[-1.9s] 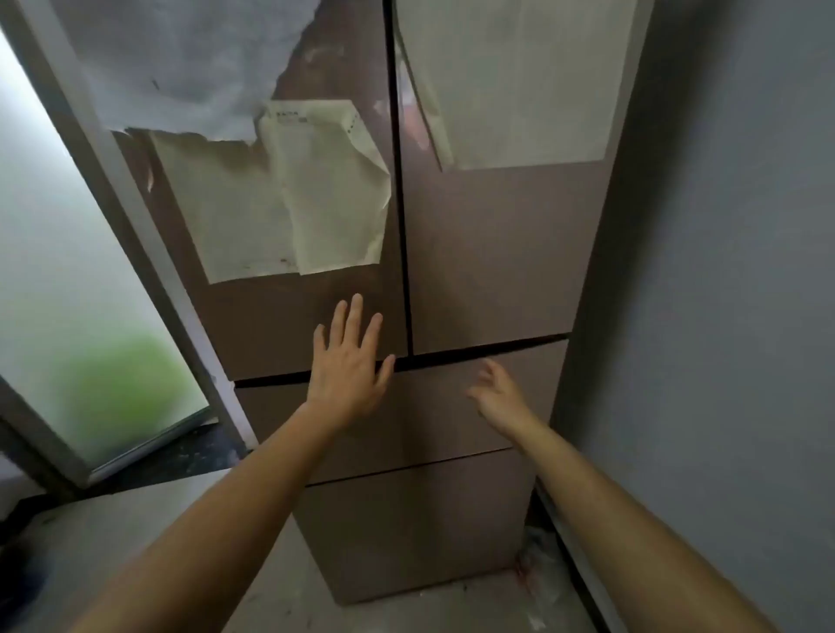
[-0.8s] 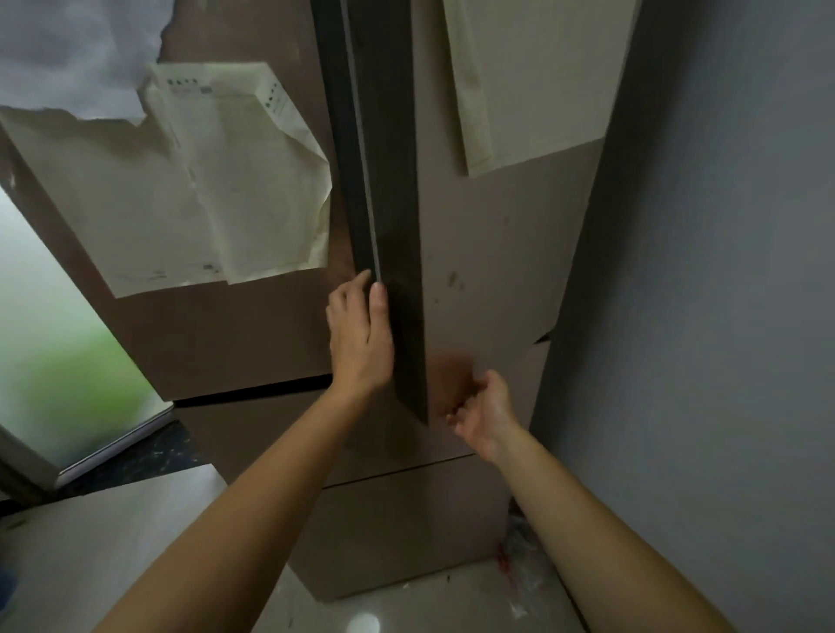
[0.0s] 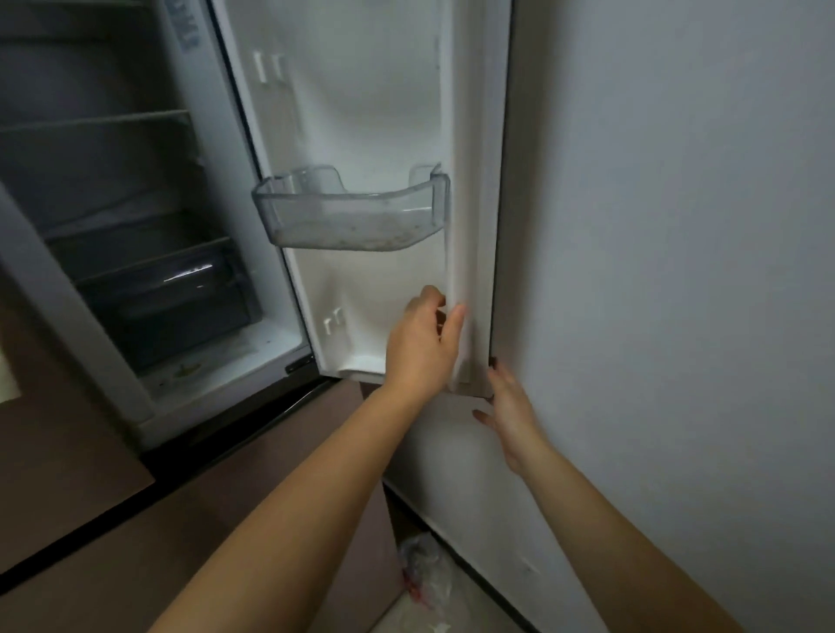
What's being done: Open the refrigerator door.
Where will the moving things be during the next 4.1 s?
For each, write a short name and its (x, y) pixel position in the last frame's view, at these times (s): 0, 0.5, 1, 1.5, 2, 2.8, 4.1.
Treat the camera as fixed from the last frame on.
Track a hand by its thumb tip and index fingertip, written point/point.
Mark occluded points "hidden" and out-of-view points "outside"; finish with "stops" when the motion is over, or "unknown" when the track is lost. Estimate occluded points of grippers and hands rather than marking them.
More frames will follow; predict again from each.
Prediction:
right-hinged brown refrigerator door: (372, 183) (388, 173) (310, 272) (310, 272) (310, 272) (310, 272) hidden
left-hinged brown refrigerator door with torn papers: (46, 418) (46, 418) (46, 418) (46, 418) outside outside hidden
left hand: (459, 303)/(444, 313) (433, 322)/(427, 311) (68, 481)/(40, 461) outside outside/(28, 526) outside/(16, 525) unknown
right hand: (490, 366)/(493, 356) (472, 379)/(486, 370) (219, 423)/(212, 414) (67, 449)/(121, 401) (91, 471)/(122, 406) outside/(68, 344) outside

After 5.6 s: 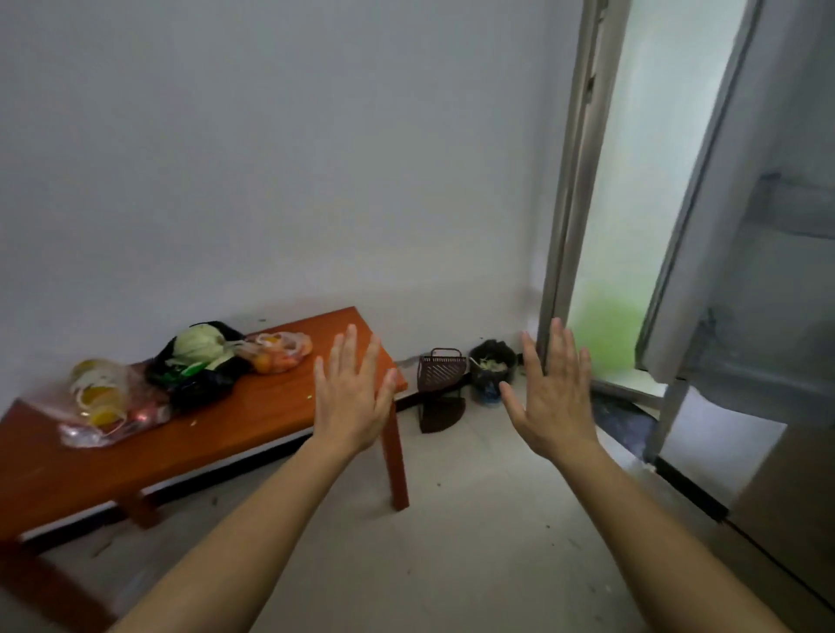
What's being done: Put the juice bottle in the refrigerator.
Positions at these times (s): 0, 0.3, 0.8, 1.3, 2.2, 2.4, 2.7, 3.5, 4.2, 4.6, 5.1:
orange juice bottle: (99, 394) (99, 394) (99, 394) (99, 394) (99, 394) (99, 394) (99, 394) (91, 387) (78, 320) (144, 300) (241, 386)
translucent plastic drinks bag: (98, 411) (98, 411) (98, 411) (98, 411) (108, 397) (91, 396) (68, 380) (52, 365) (52, 365) (52, 365) hidden
left hand: (391, 369)/(374, 338) (207, 362)/(190, 334) (104, 368)/(87, 356) (49, 356)/(26, 358) (78, 378)/(81, 379) (76, 380)/(76, 378) (46, 372)/(51, 377) (45, 361)/(67, 377) (47, 281)/(36, 293) (108, 245)/(118, 250) (187, 317)/(244, 313)
right hand: (505, 388)/(529, 334) (329, 362)/(339, 313) (218, 356)/(217, 315) (138, 340)/(141, 321) (167, 370)/(172, 369) (149, 373)/(160, 370) (83, 324)/(79, 317) (66, 368)/(96, 376) (68, 334)/(99, 309) (101, 315)/(146, 286) (115, 410)/(173, 380)

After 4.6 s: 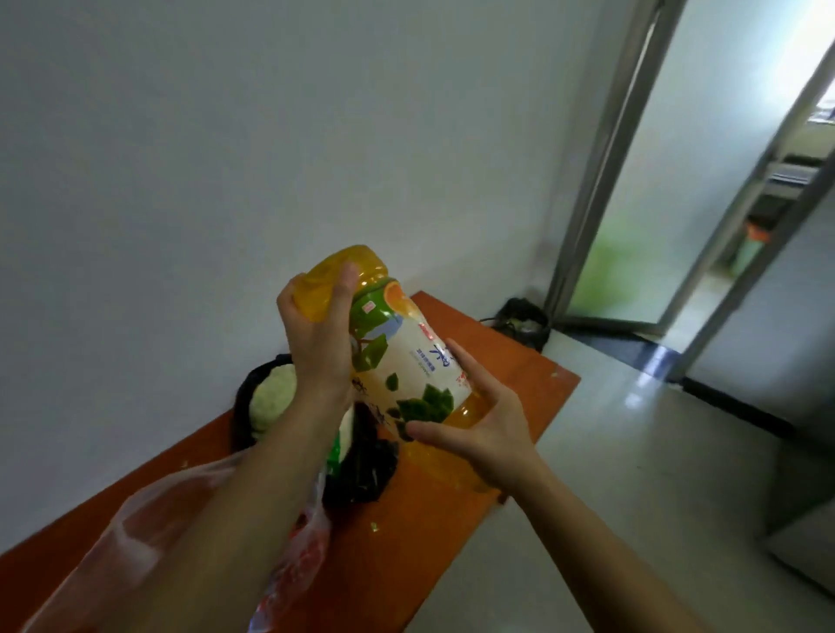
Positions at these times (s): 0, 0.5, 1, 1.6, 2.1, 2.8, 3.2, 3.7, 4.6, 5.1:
orange juice bottle: (398, 365) outside outside outside outside outside outside outside outside outside
left hand: (346, 268)/(309, 273) outside outside outside outside outside outside outside outside outside
right hand: (412, 430)/(444, 342) outside unknown

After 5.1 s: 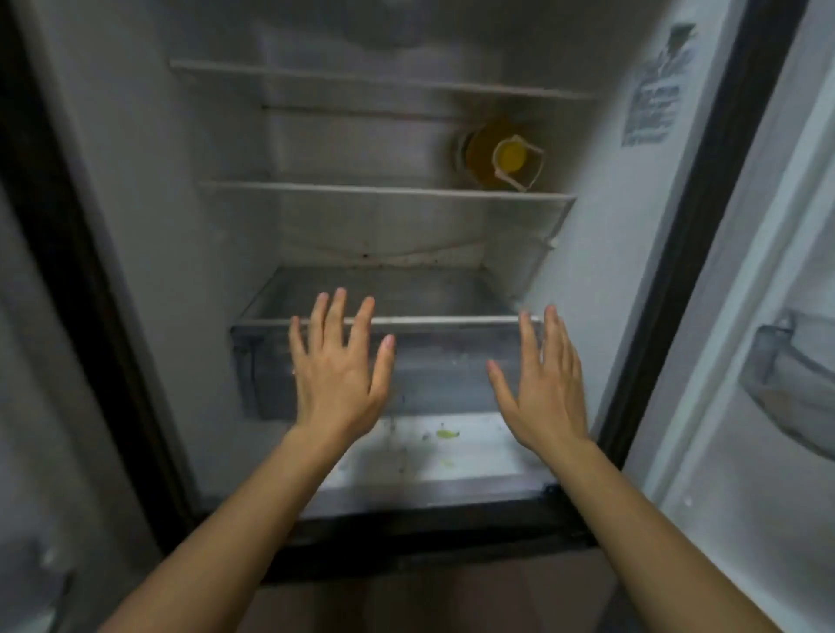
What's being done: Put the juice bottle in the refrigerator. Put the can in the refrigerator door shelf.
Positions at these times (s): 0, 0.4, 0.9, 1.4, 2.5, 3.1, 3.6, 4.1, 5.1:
left hand: (384, 340)/(363, 307) (297, 571)/(253, 518) unknown
right hand: (494, 361)/(528, 312) (371, 505)/(403, 430) unknown

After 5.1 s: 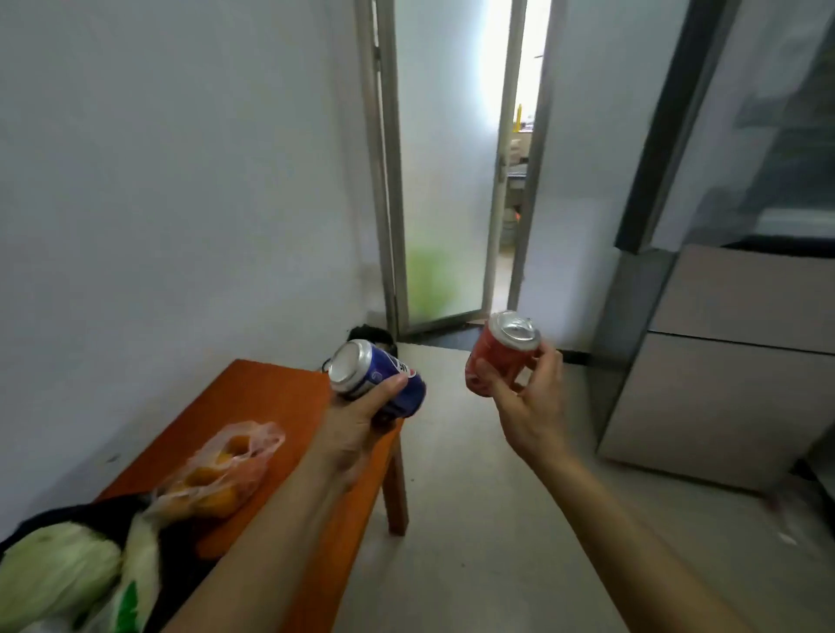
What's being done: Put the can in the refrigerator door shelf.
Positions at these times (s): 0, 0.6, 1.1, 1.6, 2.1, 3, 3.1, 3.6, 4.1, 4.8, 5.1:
blue Pepsi can: (378, 378) (743, 280) (771, 179) (732, 177) (696, 199) (702, 210) stops
red Coca-Cola can: (502, 352) outside outside (785, 164) (734, 190) (728, 205) stops
left hand: (413, 389)/(394, 364) (816, 286)/(772, 252) outside/(778, 155) (784, 173)/(744, 152) (737, 192)/(708, 170) (742, 202)/(723, 185) (752, 206)/(729, 192) (708, 247)/(672, 233) (660, 473)/(581, 487) outside outside
right hand: (478, 368)/(518, 336) outside outside (793, 166)/(833, 140) (751, 189)/(753, 162) (756, 196)/(750, 173) (761, 197)/(758, 176) (720, 223)/(706, 196) (593, 375)/(548, 317) (120, 581)/(82, 531) outside

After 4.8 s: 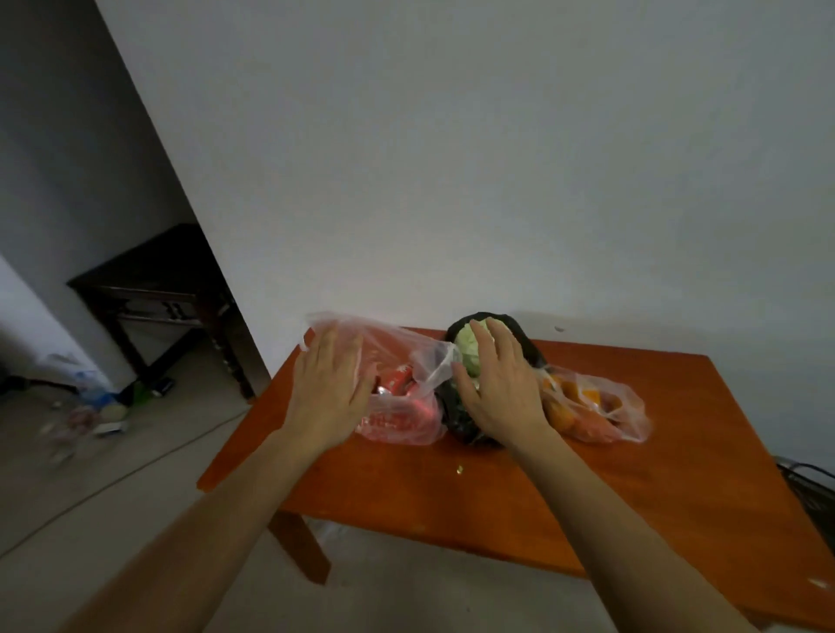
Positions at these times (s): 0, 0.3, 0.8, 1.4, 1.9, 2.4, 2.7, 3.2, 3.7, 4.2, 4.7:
red Coca-Cola can: (397, 381) (397, 381) (387, 370) (380, 383) (388, 357) (401, 381) (421, 388) outside hidden hidden hidden
red Coca-Cola can: hidden (357, 354) (363, 380) (367, 400) (363, 369) (368, 387) (377, 385) (745, 527) hidden hidden hidden
left hand: (369, 359)/(359, 328) (349, 320)/(341, 305) (364, 364)/(370, 365) (371, 391)/(366, 400) (359, 368)/(355, 365) (359, 392)/(370, 375) (381, 404)/(389, 368) (808, 584)/(799, 466) unknown
right hand: (458, 359)/(477, 324) (398, 322)/(395, 306) (384, 370)/(387, 361) (379, 373)/(372, 355) (378, 360)/(381, 360) (374, 381)/(408, 362) (386, 388)/(436, 361) outside unknown

